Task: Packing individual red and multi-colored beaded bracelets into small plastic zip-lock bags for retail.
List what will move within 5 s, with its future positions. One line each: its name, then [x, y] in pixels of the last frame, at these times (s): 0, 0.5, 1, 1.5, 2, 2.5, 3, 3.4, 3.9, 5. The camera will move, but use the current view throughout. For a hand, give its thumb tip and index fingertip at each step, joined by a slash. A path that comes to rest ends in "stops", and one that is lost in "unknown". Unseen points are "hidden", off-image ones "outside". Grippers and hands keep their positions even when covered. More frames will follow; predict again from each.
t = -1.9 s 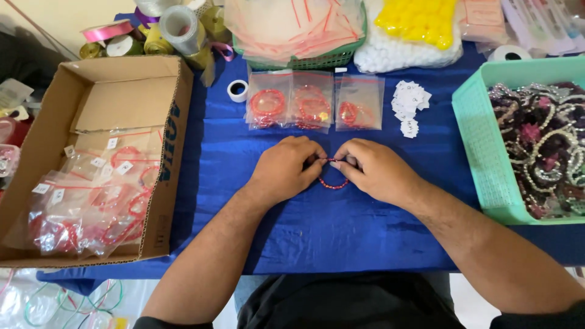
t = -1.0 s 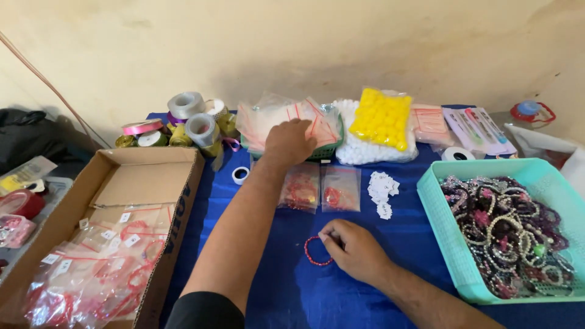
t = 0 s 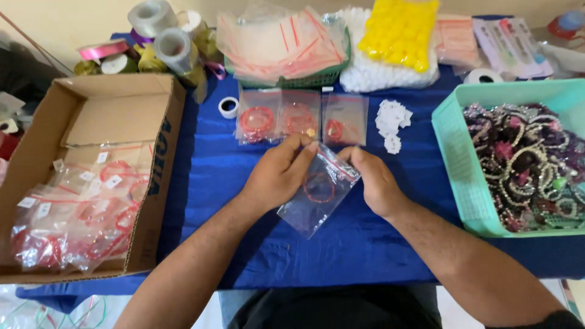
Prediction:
red beaded bracelet: [319, 187] [319, 187] [319, 187] [337, 162] [330, 179] [318, 188] [311, 205] [324, 211] [328, 208] [322, 228]
clear zip-lock bag: [318, 190] [312, 195] [290, 182] [291, 190] [306, 205] [310, 206] [308, 204] [326, 194] [328, 191] [323, 213]
left hand: [315, 146]/[317, 149] [325, 184]/[320, 171] [298, 158]/[300, 153] [305, 169]/[299, 164] [319, 188]/[322, 178] [318, 186]/[321, 177] [318, 184]/[322, 175] [317, 186]/[321, 174] [308, 165]/[315, 175] [316, 181]/[320, 185]
right hand: [357, 152]/[336, 165] [323, 174]/[341, 180] [324, 212]/[324, 168] [336, 175]/[346, 160] [331, 186]/[328, 176] [335, 177]/[332, 173] [330, 194]/[330, 193] [339, 173]/[336, 156] [341, 166]/[344, 167] [328, 188]/[328, 189]

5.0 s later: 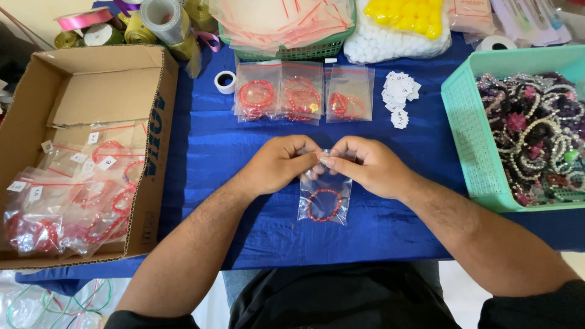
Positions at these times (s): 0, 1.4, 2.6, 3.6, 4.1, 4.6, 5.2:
red beaded bracelet: [324, 205] [319, 200] [364, 104] [350, 105] [353, 99] stops
clear zip-lock bag: [324, 189] [320, 183] [364, 91] [351, 93] stops
left hand: [317, 155]/[321, 160] [306, 153]/[306, 162] [299, 126]/[302, 115] [308, 141]/[313, 137] [308, 141]/[313, 138] [311, 140]/[315, 140] [298, 144]/[305, 143]
right hand: [330, 163]/[330, 164] [333, 156]/[336, 161] [371, 102]/[371, 93] [356, 122]/[351, 106] [356, 120]/[352, 105] [350, 126]/[352, 100] outside

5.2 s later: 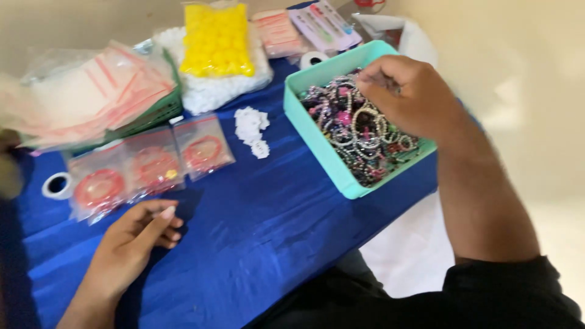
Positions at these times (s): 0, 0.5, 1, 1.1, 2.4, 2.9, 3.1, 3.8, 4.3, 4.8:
small red beaded loop: hidden hidden [405, 122] [406, 118] [205, 221] [202, 227] stops
clear zip-lock bag: hidden hidden hidden hidden hidden hidden hidden [111, 79] [185, 215] [195, 232]
left hand: [165, 215]/[176, 208] [162, 215]/[173, 208] [162, 215]/[174, 208] [162, 214]/[174, 207] [201, 229]/[194, 219] [164, 187]/[161, 181] [122, 119]/[115, 121] [101, 83]/[100, 91] [164, 179]/[169, 189] [192, 212]/[193, 214]
right hand: [361, 85]/[359, 74] [393, 153]/[402, 149] [408, 131]/[416, 128] [412, 121]/[415, 122] [211, 223]/[213, 214] [204, 208]/[215, 207] [205, 205]/[218, 206] [207, 213]/[219, 211] [234, 163]/[211, 177] [201, 199]/[209, 202]

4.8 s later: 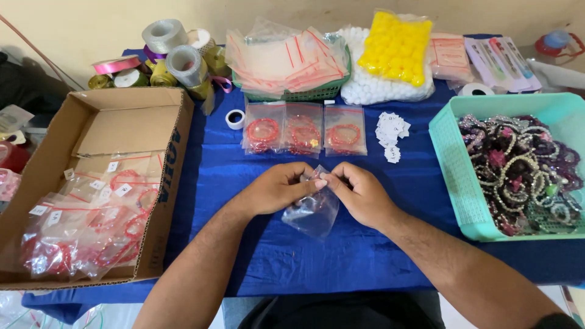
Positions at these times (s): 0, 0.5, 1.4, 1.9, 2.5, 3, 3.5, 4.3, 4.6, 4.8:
small red beaded loop: [317, 201] [317, 201] [317, 201] [317, 201] [317, 201] [320, 197] [328, 191] [317, 182] [319, 170] [323, 185]
clear zip-lock bag: [312, 203] [311, 202] [305, 197] [302, 194] [300, 196] [293, 187] [293, 188] [307, 196] [307, 187] [310, 189]
left hand: [321, 186]/[317, 188] [313, 191]/[318, 187] [314, 180]/[308, 188] [314, 184]/[311, 178] [319, 205]/[312, 180] [308, 191]/[302, 167] [310, 192]/[302, 169] [322, 204]/[317, 175] [321, 192]/[316, 162] [323, 200]/[315, 159]
right hand: [327, 179]/[330, 185] [322, 189]/[327, 190] [330, 177]/[330, 175] [326, 183]/[326, 183] [320, 191]/[318, 186] [317, 210]/[320, 193] [325, 197]/[332, 189] [340, 174]/[330, 167] [328, 186]/[331, 177] [337, 177]/[338, 173]

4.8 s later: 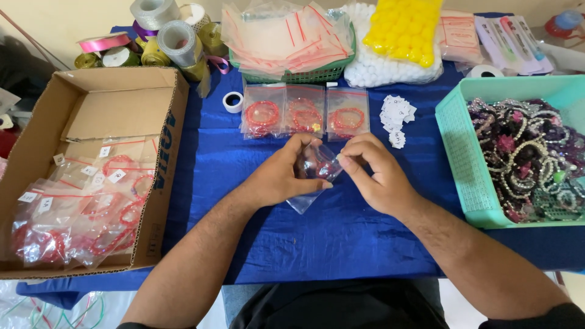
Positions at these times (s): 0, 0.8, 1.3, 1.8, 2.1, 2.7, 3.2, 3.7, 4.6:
small red beaded loop: [327, 172] [336, 176] [332, 188] [335, 187] [332, 190] [334, 200] [337, 202] [343, 206] [334, 203]
clear zip-lock bag: [314, 176] [327, 176] [326, 177] [328, 176] [326, 180] [327, 189] [329, 192] [336, 199] [328, 192]
left hand: [327, 188]/[319, 144] [328, 182]/[328, 173] [323, 163]/[328, 163] [315, 154]/[327, 157] [316, 157]/[326, 158] [323, 166]/[327, 168] [321, 162]/[328, 170] [321, 172]/[330, 175] [318, 165]/[318, 172]
right hand: [342, 164]/[343, 160] [354, 153]/[356, 141] [347, 155]/[345, 157] [347, 154]/[348, 158] [343, 161]/[343, 161] [339, 167]/[340, 166] [336, 169]/[337, 170] [335, 171]/[335, 173] [334, 166]/[339, 170]

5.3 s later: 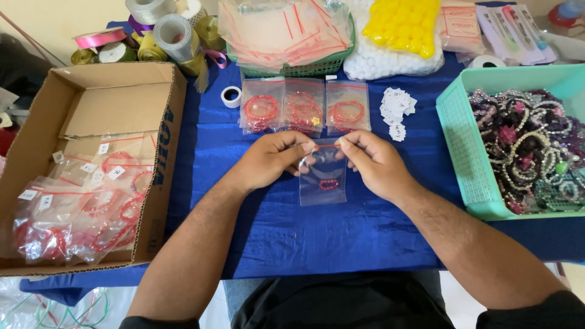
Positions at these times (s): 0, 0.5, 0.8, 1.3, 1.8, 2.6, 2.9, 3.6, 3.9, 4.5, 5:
small red beaded loop: [328, 184] [330, 153] [345, 115] [339, 116] [339, 116] [335, 119] stops
clear zip-lock bag: [323, 172] [326, 139] [352, 112] [343, 106] stops
left hand: [308, 148]/[314, 152] [290, 124]/[297, 112] [299, 134]/[300, 115] [298, 140]/[304, 124] [307, 146]/[311, 142] [308, 147]/[311, 148] [308, 147]/[312, 147] [308, 147]/[312, 148] [308, 147]/[311, 148] [307, 147]/[311, 148] [282, 120]/[275, 106]
right hand: [344, 146]/[339, 148] [337, 156]/[332, 155] [361, 117]/[358, 119] [356, 121]/[371, 97] [347, 126]/[342, 114] [335, 138]/[336, 118] [341, 123]/[344, 117] [339, 125]/[341, 119] [333, 131]/[340, 122] [329, 140]/[338, 123] [329, 137]/[335, 106]

